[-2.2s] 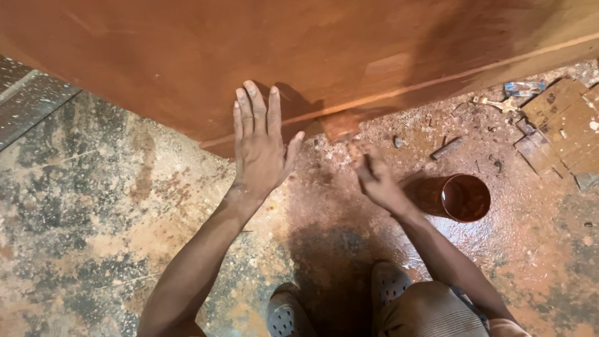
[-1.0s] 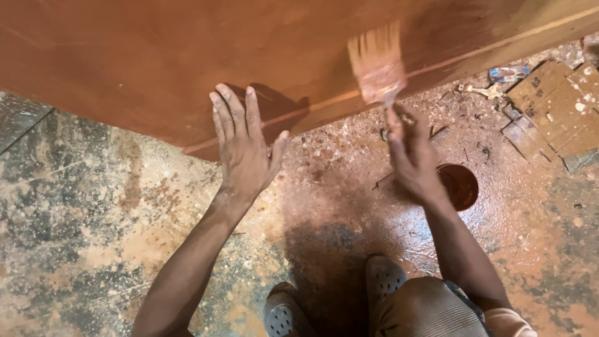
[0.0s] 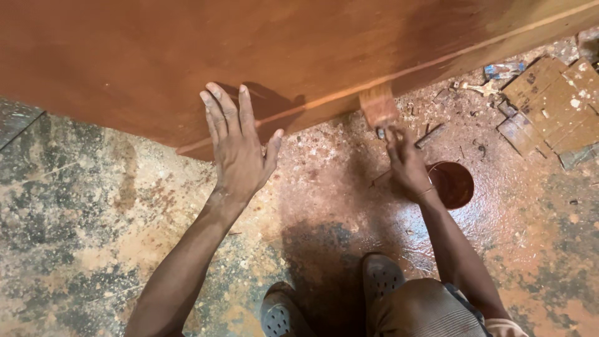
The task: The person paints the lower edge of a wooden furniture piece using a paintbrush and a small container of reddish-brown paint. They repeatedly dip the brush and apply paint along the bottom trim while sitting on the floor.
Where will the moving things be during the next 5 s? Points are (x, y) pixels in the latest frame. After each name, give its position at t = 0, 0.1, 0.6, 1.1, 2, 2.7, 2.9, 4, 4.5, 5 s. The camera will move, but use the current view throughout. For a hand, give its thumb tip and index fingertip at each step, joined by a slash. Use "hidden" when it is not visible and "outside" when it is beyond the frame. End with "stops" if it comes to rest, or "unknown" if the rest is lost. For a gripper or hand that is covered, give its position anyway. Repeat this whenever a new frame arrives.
wide paintbrush with wooden handle: (382, 119) (384, 125) (447, 68) (437, 85) (414, 92) (365, 106) (341, 110) (310, 158) (315, 115) (309, 145)
left hand: (278, 128)/(236, 91) (279, 130)/(237, 90) (281, 129)/(239, 89) (283, 130)/(239, 90) (280, 127)/(236, 89) (276, 130)/(240, 91) (277, 130)/(240, 92) (274, 137)/(241, 99) (266, 143)/(235, 107) (266, 141)/(235, 106)
right hand: (390, 143)/(392, 127) (388, 144)/(390, 130) (447, 104)/(458, 83) (443, 115)/(444, 102) (418, 135)/(421, 115) (377, 151)/(381, 126) (355, 150)/(356, 131) (320, 178)/(318, 160) (327, 171)/(331, 143) (320, 170)/(317, 162)

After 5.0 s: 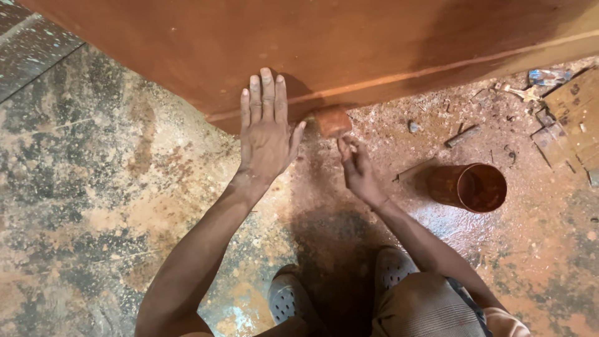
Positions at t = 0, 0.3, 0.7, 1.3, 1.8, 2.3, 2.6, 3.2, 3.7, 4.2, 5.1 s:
wide paintbrush with wooden handle: (336, 130) (385, 97) (352, 137) (411, 83) (404, 103) (411, 116) (448, 87) (412, 126) (461, 81) (426, 104) (367, 119)
right hand: (345, 157)/(342, 148) (380, 158)/(394, 130) (358, 160)/(361, 144) (410, 134)/(422, 111) (412, 145)/(416, 123) (416, 139)/(420, 125) (451, 126)/(455, 109) (416, 148)/(421, 135) (459, 124)/(468, 104) (431, 134)/(432, 121) (381, 145)/(377, 141)

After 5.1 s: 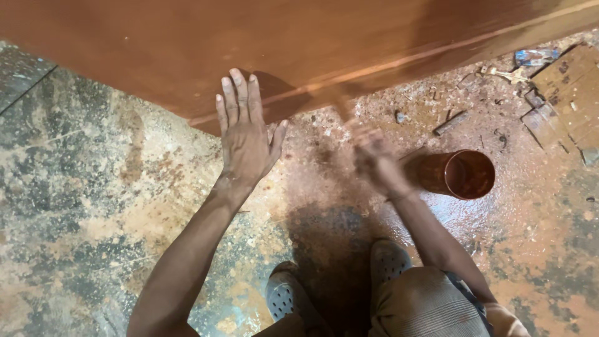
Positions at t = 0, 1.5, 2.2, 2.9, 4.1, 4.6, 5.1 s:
wide paintbrush with wooden handle: (346, 114) (301, 153) (349, 124) (396, 108) (332, 114) (392, 96) (399, 91)
right hand: (361, 139)/(358, 135) (321, 171)/(317, 162) (355, 147)/(355, 137) (389, 136)/(396, 126) (354, 145)/(352, 141) (385, 132)/(392, 122) (400, 136)/(408, 111)

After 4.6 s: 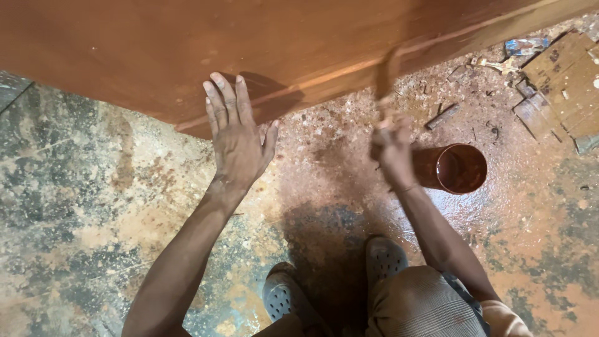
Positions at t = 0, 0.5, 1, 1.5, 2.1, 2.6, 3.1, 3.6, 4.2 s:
wide paintbrush with wooden handle: (385, 91) (391, 85) (360, 93) (432, 80) (339, 107) (399, 73) (443, 60) (322, 93) (472, 44)
right hand: (378, 128)/(385, 117) (393, 132)/(401, 106) (363, 128)/(360, 125) (423, 110)/(429, 101) (353, 138)/(352, 127) (394, 112)/(397, 104) (434, 102)/(442, 84) (346, 138)/(343, 125) (454, 87)/(466, 73)

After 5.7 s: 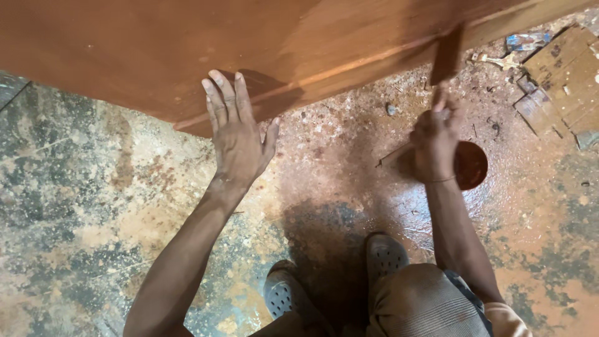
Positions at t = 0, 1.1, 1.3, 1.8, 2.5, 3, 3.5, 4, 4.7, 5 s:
wide paintbrush with wooden handle: (444, 75) (338, 113) (338, 113) (384, 90) (433, 81) (363, 92) (373, 92) (424, 88) (342, 105) (442, 88)
right hand: (434, 103)/(440, 94) (350, 143)/(345, 140) (357, 142)/(355, 133) (383, 122)/(385, 115) (422, 110)/(425, 103) (376, 131)/(377, 116) (373, 128)/(376, 113) (417, 116)/(421, 107) (361, 134)/(355, 127) (428, 111)/(430, 105)

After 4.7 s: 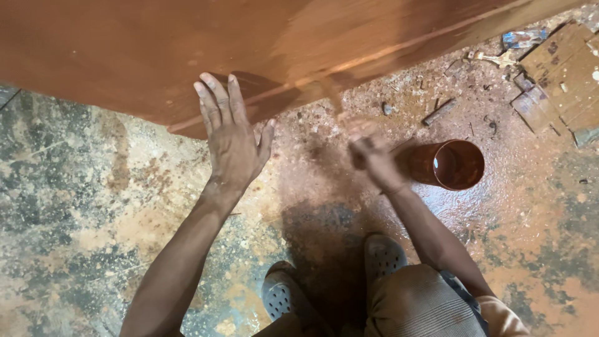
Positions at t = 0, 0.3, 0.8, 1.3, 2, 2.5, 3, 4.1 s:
wide paintbrush with wooden handle: (337, 106) (436, 88) (323, 117) (385, 89) (430, 86) (324, 118) (383, 85) (248, 152)
left hand: (268, 121)/(223, 79) (270, 122)/(226, 78) (267, 119)/(222, 78) (269, 121)/(225, 78) (268, 123)/(226, 79) (269, 120)/(223, 79) (268, 123)/(223, 80) (265, 172)/(261, 165)
right hand: (356, 135)/(351, 127) (423, 112)/(424, 105) (344, 146)/(340, 138) (383, 124)/(388, 116) (422, 114)/(426, 102) (339, 145)/(336, 137) (378, 121)/(384, 111) (322, 120)/(313, 79)

